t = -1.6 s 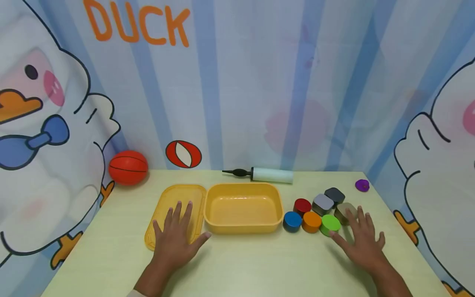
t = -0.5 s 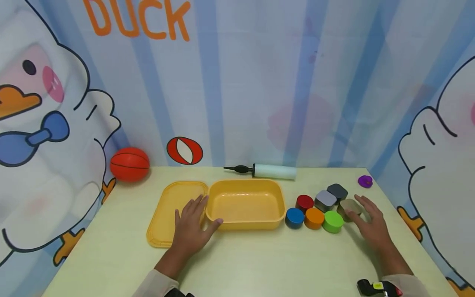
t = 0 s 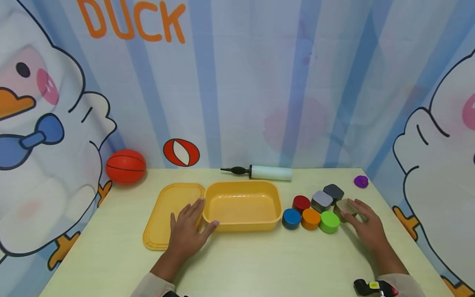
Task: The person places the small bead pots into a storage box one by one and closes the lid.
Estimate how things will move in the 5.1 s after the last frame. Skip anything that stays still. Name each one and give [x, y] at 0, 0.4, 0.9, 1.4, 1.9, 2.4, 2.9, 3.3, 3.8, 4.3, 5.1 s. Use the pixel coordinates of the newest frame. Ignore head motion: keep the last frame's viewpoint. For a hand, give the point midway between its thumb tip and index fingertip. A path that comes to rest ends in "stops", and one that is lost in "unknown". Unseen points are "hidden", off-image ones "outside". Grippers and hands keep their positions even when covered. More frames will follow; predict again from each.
tan square bead pot: [344, 209] [344, 209] [344, 209] [347, 207] [349, 205] [347, 196] [314, 188] [294, 185] [275, 183] [256, 187] [235, 193]
right hand: [336, 202] [335, 202] [336, 202] [340, 202] [343, 200] [339, 193] [310, 186] [292, 184] [273, 182] [256, 184] [236, 190]

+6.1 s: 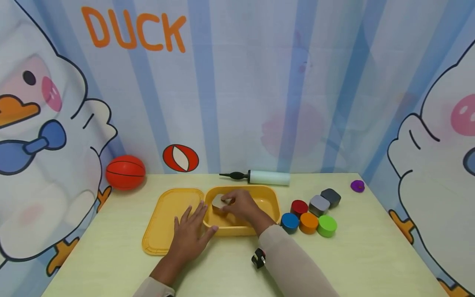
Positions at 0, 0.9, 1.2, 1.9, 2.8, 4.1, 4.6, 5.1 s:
right hand: [221, 200] [222, 200] [222, 199] [222, 200] [239, 192] [297, 192] [314, 195] [315, 198]

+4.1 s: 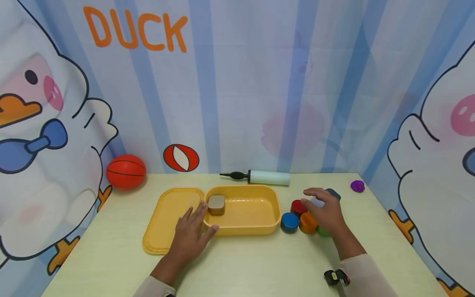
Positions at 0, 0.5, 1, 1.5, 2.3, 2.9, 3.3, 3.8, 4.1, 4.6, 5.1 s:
pale lavender square bead pot: [318, 203] [318, 203] [318, 204] [318, 204] [318, 204] [318, 204] [319, 199] [317, 196] [316, 193] [297, 189] [276, 191]
right hand: [298, 192] [315, 195] [315, 198] [313, 199] [311, 201] [312, 199] [313, 195] [312, 193] [310, 189] [293, 186] [273, 188]

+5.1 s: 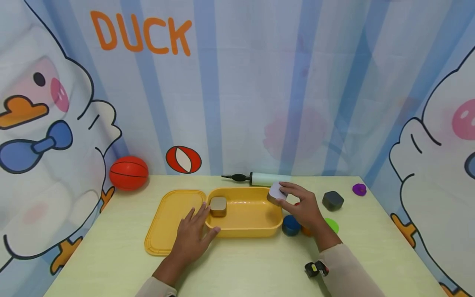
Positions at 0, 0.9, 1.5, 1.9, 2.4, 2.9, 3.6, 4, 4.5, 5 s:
pale lavender square bead pot: [278, 193] [248, 203] [234, 208] [229, 213] [225, 217] [225, 218] [220, 219] stops
right hand: [275, 190] [249, 200] [235, 204] [230, 209] [226, 213] [227, 215] [228, 214] [229, 213] [234, 209] [250, 199]

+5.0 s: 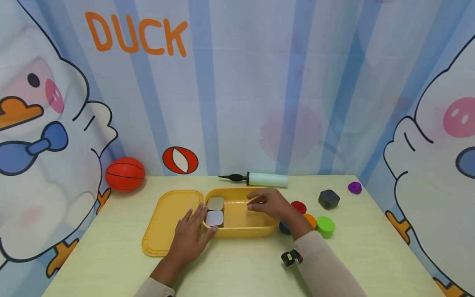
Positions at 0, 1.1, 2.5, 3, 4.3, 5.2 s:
dark gray square bead pot: [329, 199] [329, 199] [327, 199] [327, 199] [323, 194] [304, 188]
right hand: [247, 199] [293, 183] [317, 190] [318, 192] [315, 189] [300, 185]

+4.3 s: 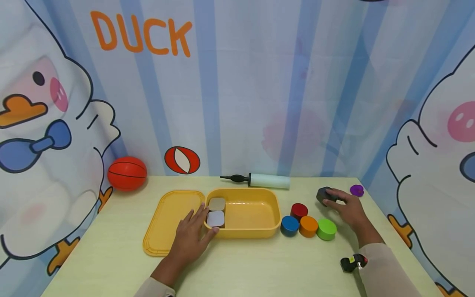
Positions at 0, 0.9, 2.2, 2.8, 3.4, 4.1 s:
dark gray square bead pot: [326, 196] [306, 190] [268, 194] [256, 197] [247, 201] [239, 205]
right hand: [317, 191] [301, 187] [266, 190] [253, 192] [246, 197] [238, 199]

